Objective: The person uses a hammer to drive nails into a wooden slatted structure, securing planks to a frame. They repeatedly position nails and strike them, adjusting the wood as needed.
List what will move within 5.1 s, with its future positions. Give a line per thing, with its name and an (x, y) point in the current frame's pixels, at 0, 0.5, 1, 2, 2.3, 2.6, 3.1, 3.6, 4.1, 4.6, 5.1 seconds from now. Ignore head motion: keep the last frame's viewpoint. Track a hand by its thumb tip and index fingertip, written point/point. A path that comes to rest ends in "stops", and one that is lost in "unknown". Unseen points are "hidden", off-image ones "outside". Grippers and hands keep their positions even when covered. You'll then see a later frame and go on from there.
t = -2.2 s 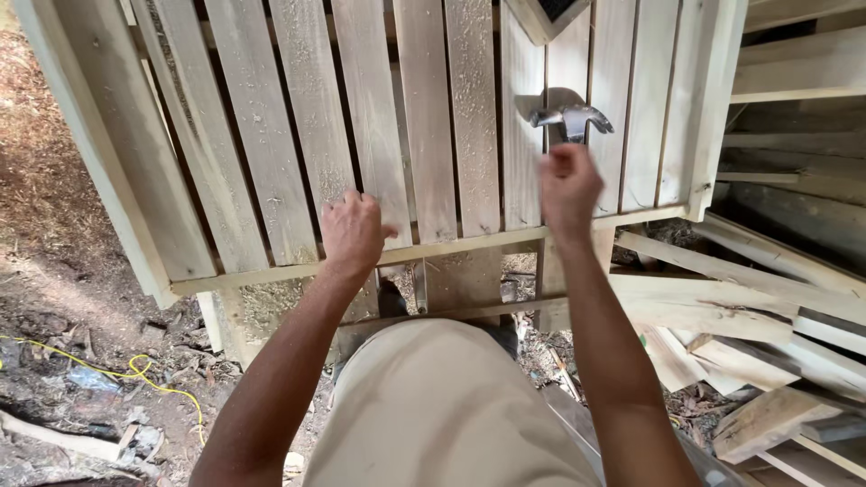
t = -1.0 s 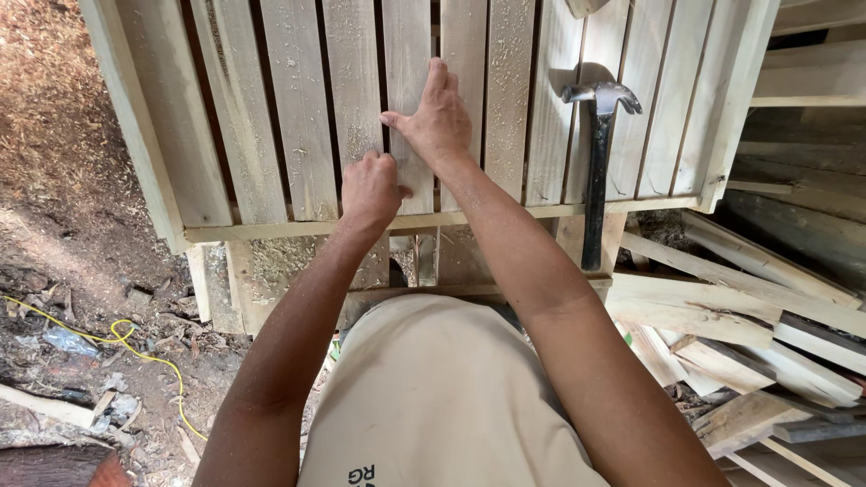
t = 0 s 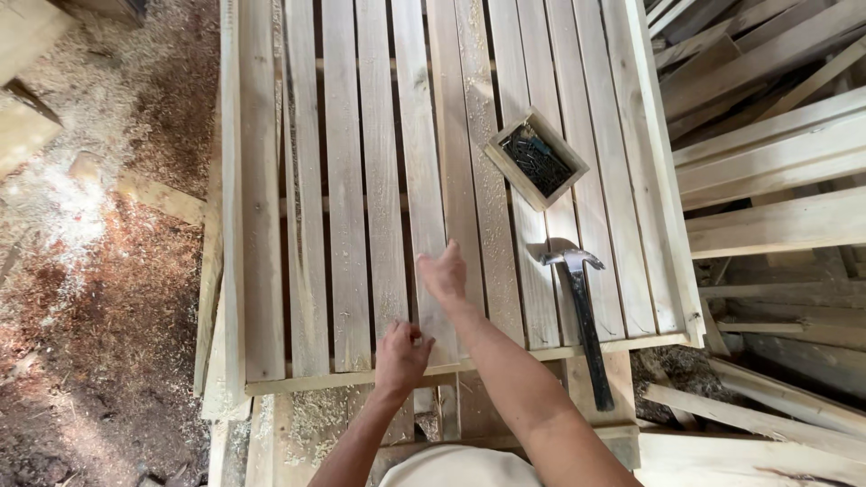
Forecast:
long pale wooden plank: (419, 162) (452, 148) (453, 152) (425, 235) (428, 239) (429, 247) (430, 261) (432, 263) (434, 262) (435, 268) (435, 272)
left hand: (432, 340)/(419, 336) (487, 356)/(466, 358) (470, 344)/(476, 339) (423, 335)/(415, 339) (424, 333)/(415, 337) (432, 333)/(420, 340) (433, 343)/(422, 350) (426, 322)/(419, 322) (405, 272)/(404, 275) (432, 271)/(420, 270) (419, 267)/(420, 268)
right hand: (418, 251)/(449, 232) (468, 193)/(446, 229) (471, 219)/(469, 222) (418, 269)/(445, 267) (410, 284)/(446, 283) (408, 283)/(444, 286) (413, 290)/(440, 293) (414, 286)/(439, 291) (410, 285)/(445, 294) (430, 309)/(453, 312) (451, 372)/(458, 342)

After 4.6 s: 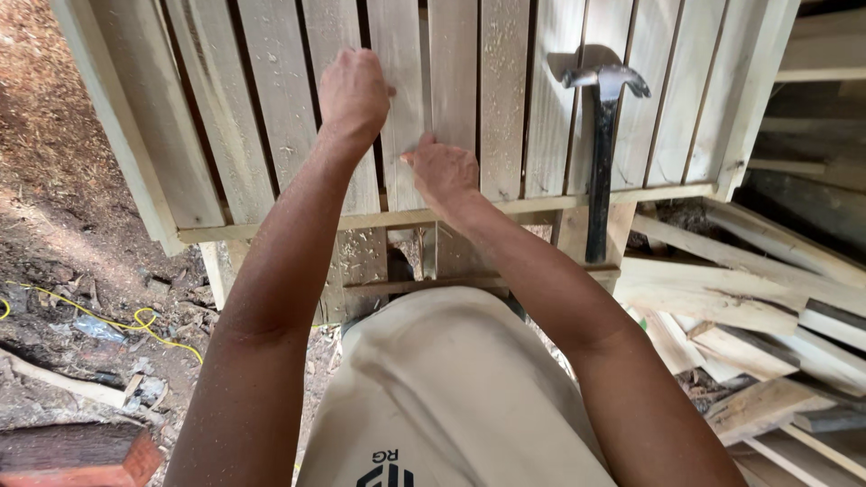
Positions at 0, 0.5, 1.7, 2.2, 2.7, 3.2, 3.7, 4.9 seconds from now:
black-handled claw hammer: (602, 149) (602, 149) (602, 149) (609, 147) (785, 222) (655, 306) (520, 311) (532, 329)
long pale wooden plank: (398, 84) (401, 88) (392, 39) stops
left hand: (396, 87)/(378, 84) (379, 80)/(380, 81) (414, 120)/(368, 89) (406, 120)/(371, 117) (403, 109)/(380, 104) (407, 115)/(379, 115) (400, 200)/(404, 168) (427, 195)/(421, 195)
right hand: (391, 146)/(424, 150) (419, 226)/(429, 190) (478, 223)/(477, 215) (596, 184)/(617, 156) (720, 249)/(744, 241) (653, 280)/(642, 297) (495, 308)/(502, 299) (513, 315)/(517, 300)

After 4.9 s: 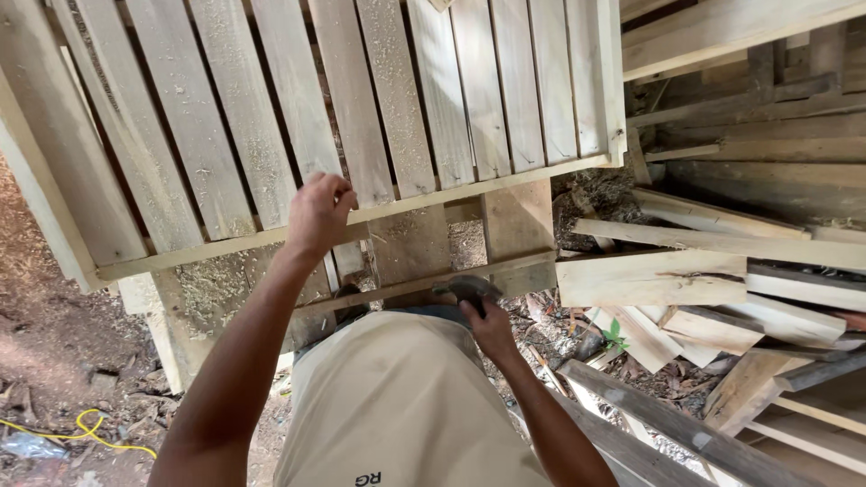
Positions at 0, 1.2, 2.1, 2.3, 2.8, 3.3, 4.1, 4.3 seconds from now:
black-handled claw hammer: (479, 308) (574, 295) (570, 307) (567, 307) (554, 307) (538, 298) (518, 299) (500, 298)
left hand: (352, 194)/(347, 197) (433, 295)/(434, 298) (457, 257)/(460, 256) (432, 303)/(430, 303) (389, 313)/(392, 315) (355, 319)/(364, 298) (294, 320)/(299, 306) (286, 317)/(296, 309)
right hand: (459, 299)/(462, 288) (543, 265)/(539, 274) (542, 266)/(542, 286) (543, 265)/(540, 282) (542, 261)/(534, 278) (537, 259)/(528, 279) (516, 259)/(510, 282) (496, 263)/(495, 284)

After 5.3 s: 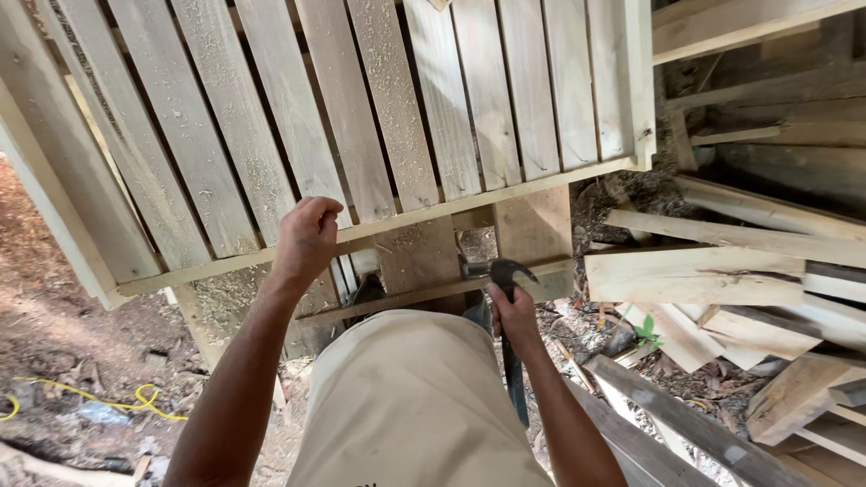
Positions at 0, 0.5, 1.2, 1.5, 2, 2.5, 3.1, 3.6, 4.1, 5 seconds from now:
black-handled claw hammer: (510, 331) (522, 333) (513, 348) (527, 350) (501, 281) (369, 249) (377, 243) (363, 241) (388, 221) (380, 204)
left hand: (330, 212)/(339, 211) (333, 228)/(344, 227) (360, 274)/(372, 278) (392, 300)/(399, 297) (349, 288)/(355, 286) (349, 117)/(355, 134) (395, 112)/(392, 107) (392, 121)/(390, 114) (385, 127)/(389, 123) (386, 126)/(385, 125)
right hand: (491, 287)/(496, 305) (498, 284)/(502, 296) (492, 331)/(484, 309) (520, 339)/(505, 326) (502, 278)/(505, 281) (342, 295)/(365, 292) (356, 319)/(355, 313) (357, 349)/(345, 327) (372, 348)/(391, 325) (358, 323)/(376, 308)

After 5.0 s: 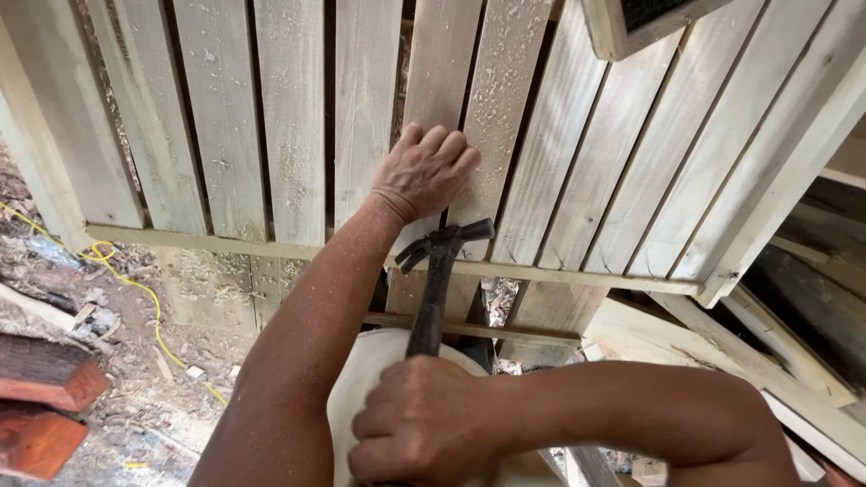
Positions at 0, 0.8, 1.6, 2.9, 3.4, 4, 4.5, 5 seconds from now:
black-handled claw hammer: (430, 314) (398, 359) (410, 307) (406, 333) (462, 333) (460, 327) (473, 306) (467, 319)
left hand: (462, 162)/(461, 160) (477, 186)/(455, 178) (472, 172)/(461, 174) (433, 130)/(394, 157) (503, 164)/(467, 180) (520, 172)/(496, 174) stops
right hand: outside/(388, 459) outside/(388, 483) (359, 473)/(367, 465) outside outside outside (443, 466)/(451, 463) outside

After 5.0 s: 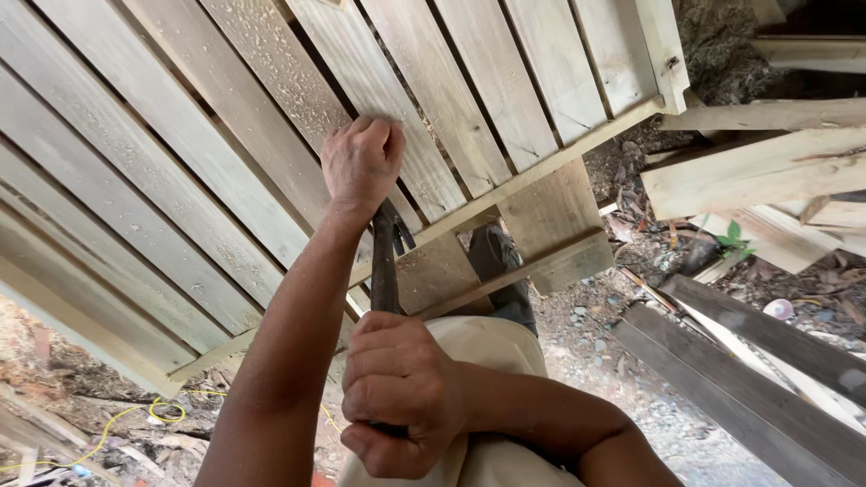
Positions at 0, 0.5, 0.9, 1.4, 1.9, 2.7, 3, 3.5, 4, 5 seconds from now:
black-handled claw hammer: (386, 277) (367, 290) (437, 266) (455, 262) (447, 256) (443, 244) (446, 257) (489, 276) (506, 244) (483, 199)
left hand: (399, 121)/(391, 139) (319, 160)/(306, 189) (393, 136)/(375, 159) (416, 138)/(400, 144) (445, 107)/(430, 116) (443, 100)/(436, 105) (406, 124)/(381, 157) (390, 91)/(361, 140) (456, 65)/(432, 114) (490, 80)/(468, 107)
right hand: (354, 434)/(365, 417) (420, 466)/(430, 448) (486, 449)/(484, 425) (498, 424)/(506, 409) (470, 394)/(483, 393) (449, 383)/(470, 384) (495, 420)/(510, 406) (523, 425)/(529, 412) (560, 407)/(560, 386) (496, 309)/(508, 312)

